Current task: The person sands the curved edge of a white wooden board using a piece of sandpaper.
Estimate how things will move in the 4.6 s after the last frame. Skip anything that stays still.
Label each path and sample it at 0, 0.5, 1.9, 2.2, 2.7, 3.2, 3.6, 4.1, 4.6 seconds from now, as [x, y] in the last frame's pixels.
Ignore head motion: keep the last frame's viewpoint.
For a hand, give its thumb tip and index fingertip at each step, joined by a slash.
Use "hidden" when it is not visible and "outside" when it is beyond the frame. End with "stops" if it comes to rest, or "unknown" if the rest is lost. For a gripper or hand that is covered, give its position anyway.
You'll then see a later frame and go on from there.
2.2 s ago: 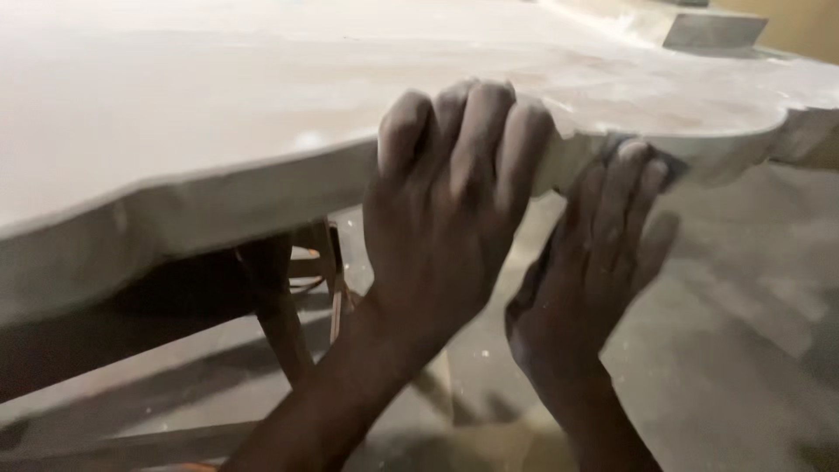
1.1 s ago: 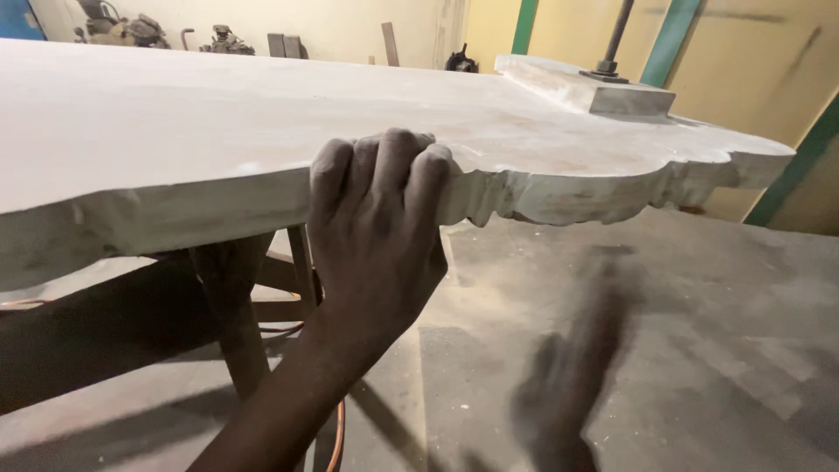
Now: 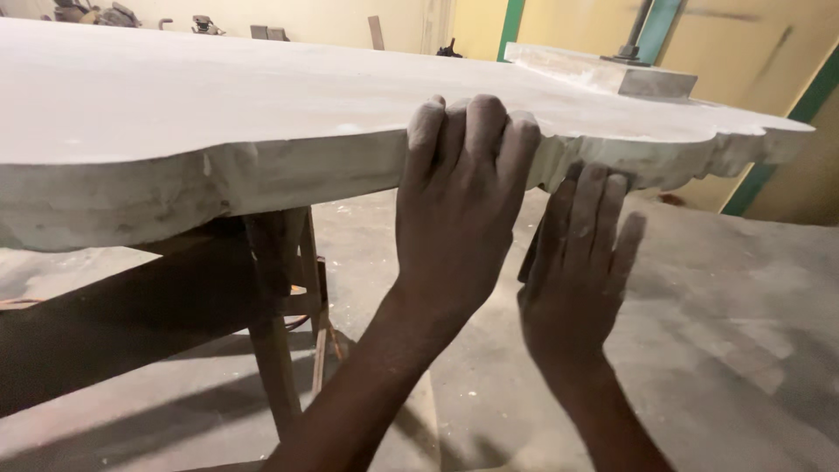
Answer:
dark grey folded sandpaper: [557, 223] [572, 198] [610, 119] [651, 138] [568, 194] [602, 138] [621, 153] [611, 152] [584, 146]
left hand: [495, 161]/[510, 120] [502, 152]/[507, 120] [496, 159]/[513, 111] [495, 161]/[516, 114] [492, 159]/[515, 115] [494, 164]/[512, 116] [496, 169]/[513, 115] [469, 170]/[486, 96] [471, 173]/[479, 100]
right hand: [549, 231]/[575, 175] [567, 198]/[593, 142] [583, 171]/[615, 96] [616, 169]/[663, 111] [566, 221]/[604, 154] [579, 197]/[604, 119] [574, 214]/[583, 149] [574, 226]/[592, 215] [549, 225]/[548, 209]

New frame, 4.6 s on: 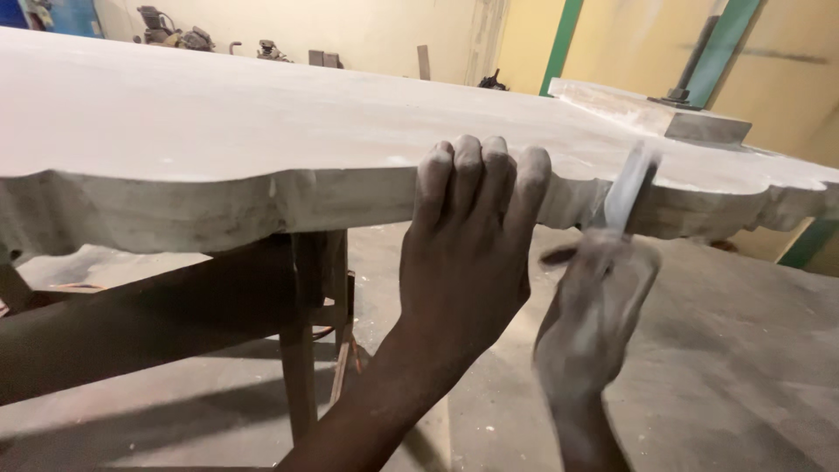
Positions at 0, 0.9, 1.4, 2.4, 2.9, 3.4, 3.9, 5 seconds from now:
dark grey folded sandpaper: [625, 194] [543, 286] [611, 220] [551, 290] [580, 220] [595, 341] [694, 221] [609, 200]
left hand: [511, 213]/[523, 147] [501, 206]/[526, 140] [497, 211]/[523, 146] [500, 215]/[528, 147] [498, 214]/[525, 143] [493, 211]/[524, 146] [491, 211]/[525, 145] [495, 216]/[528, 144]
right hand: [585, 269]/[585, 253] [543, 330]/[540, 295] [575, 270]/[601, 219] [550, 321]/[596, 256] [559, 278]/[612, 205] [546, 350]/[600, 301] [690, 254]/[754, 218] [612, 192]/[606, 210]

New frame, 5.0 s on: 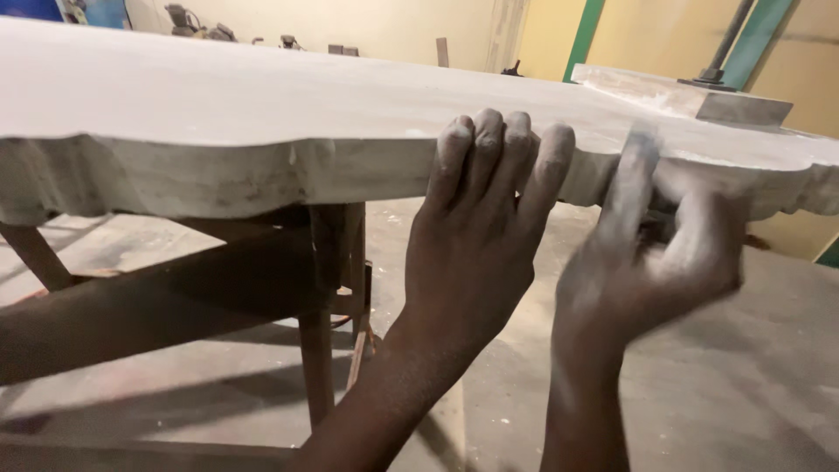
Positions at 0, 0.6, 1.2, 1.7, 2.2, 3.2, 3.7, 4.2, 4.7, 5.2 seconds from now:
dark grey folded sandpaper: [634, 177] [565, 263] [571, 208] [594, 107] [651, 194] [687, 188] [636, 226] [638, 287] [721, 222] [631, 232]
left hand: [514, 195]/[549, 119] [510, 195]/[548, 119] [519, 182]/[451, 125] [518, 173]/[452, 124] [527, 185]/[456, 120] [519, 191]/[458, 120] [516, 190]/[461, 113] [515, 189]/[462, 118] [517, 191]/[465, 119] [481, 171]/[453, 121]
right hand: [638, 169]/[632, 187] [581, 241]/[588, 246] [578, 168]/[588, 196] [611, 93]/[610, 117] [643, 182]/[643, 218] [715, 180]/[728, 187] [644, 166]/[654, 197] [632, 243]/[636, 254] [687, 184]/[703, 221] [640, 186]/[646, 229]

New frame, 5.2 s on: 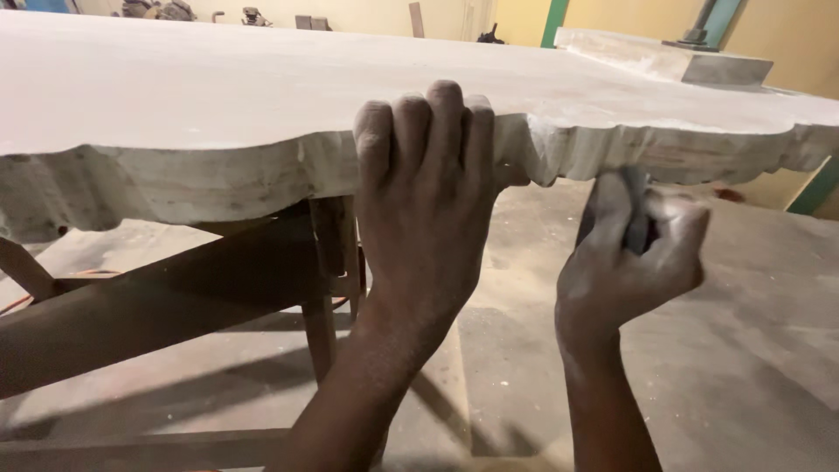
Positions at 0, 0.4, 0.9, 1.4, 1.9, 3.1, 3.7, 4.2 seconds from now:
dark grey folded sandpaper: [624, 210] [658, 176] [612, 244] [646, 204] [608, 160] [581, 145] [574, 165] [579, 152]
left hand: [480, 159]/[453, 112] [481, 164]/[459, 110] [514, 174]/[463, 101] stops
right hand: [632, 166]/[638, 206] [635, 156]/[650, 196] [617, 242]/[656, 229] [634, 236]/[651, 199] [596, 201]/[623, 138] [562, 197]/[604, 140] [576, 204]/[619, 147] [572, 222]/[606, 165]

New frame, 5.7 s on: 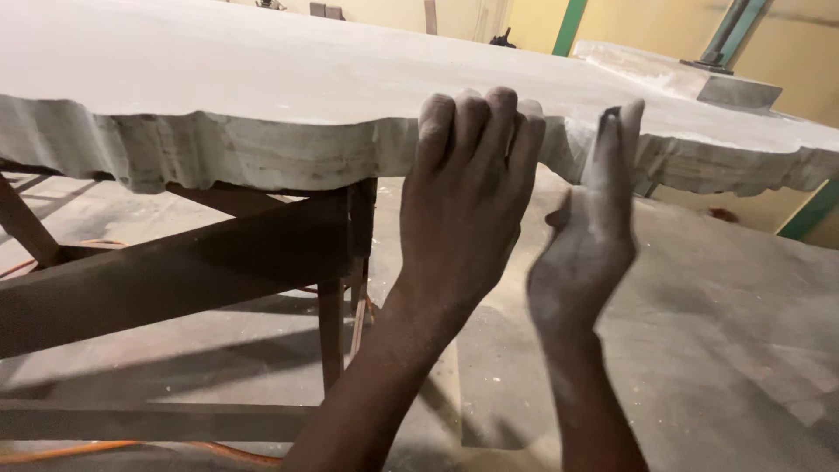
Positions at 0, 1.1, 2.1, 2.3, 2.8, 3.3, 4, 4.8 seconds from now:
dark grey folded sandpaper: [603, 142] [587, 157] [510, 264] [504, 211] [573, 99] [591, 67] [501, 283] [570, 181]
left hand: [502, 164]/[514, 110] [509, 162]/[511, 118] [525, 318]/[490, 250] [510, 247]/[498, 199] [563, 170]/[575, 110] [570, 169]/[584, 108] [499, 298]/[523, 236] [583, 244]/[628, 161]
right hand: [578, 210]/[613, 144] [566, 195]/[605, 147] [550, 292]/[538, 224] [662, 144]/[660, 82] [557, 69]/[543, 65] [608, 48]/[586, 44] [600, 39]/[593, 46] [637, 15]/[601, 20]

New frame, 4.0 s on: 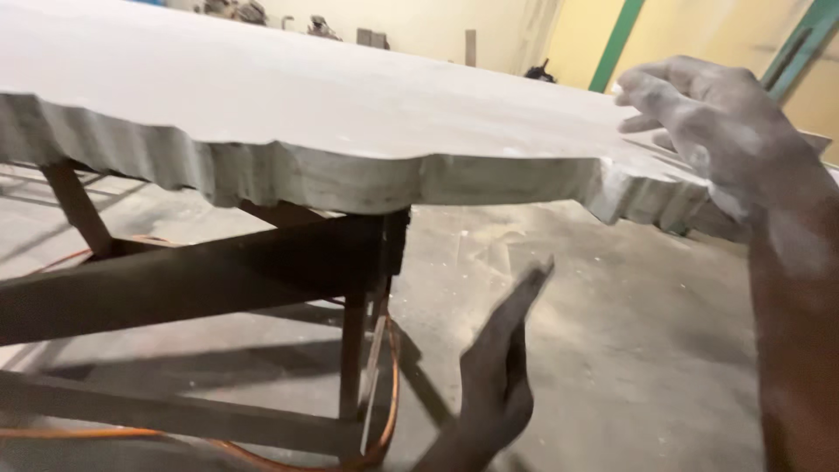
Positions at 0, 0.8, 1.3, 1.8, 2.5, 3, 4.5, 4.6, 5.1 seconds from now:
dark grey folded sandpaper: [527, 308] [603, 215] [586, 195] [608, 176] [561, 281] [591, 291] [548, 277] [585, 244] [584, 181]
left hand: [524, 322]/[553, 265] [612, 277]/[664, 201] [564, 304]/[610, 227] [588, 289]/[629, 205] [574, 344]/[599, 266] [581, 338]/[616, 268] [507, 253]/[573, 252] [485, 188]/[533, 171] [447, 158]/[441, 137]
right hand: [643, 79]/[636, 84] [682, 60]/[645, 61] [685, 49]/[659, 50] [681, 54]/[669, 47] [695, 45]/[677, 42] [691, 57]/[673, 53] [526, 299]/[541, 222] [546, 274]/[564, 216] [556, 217]/[570, 173]

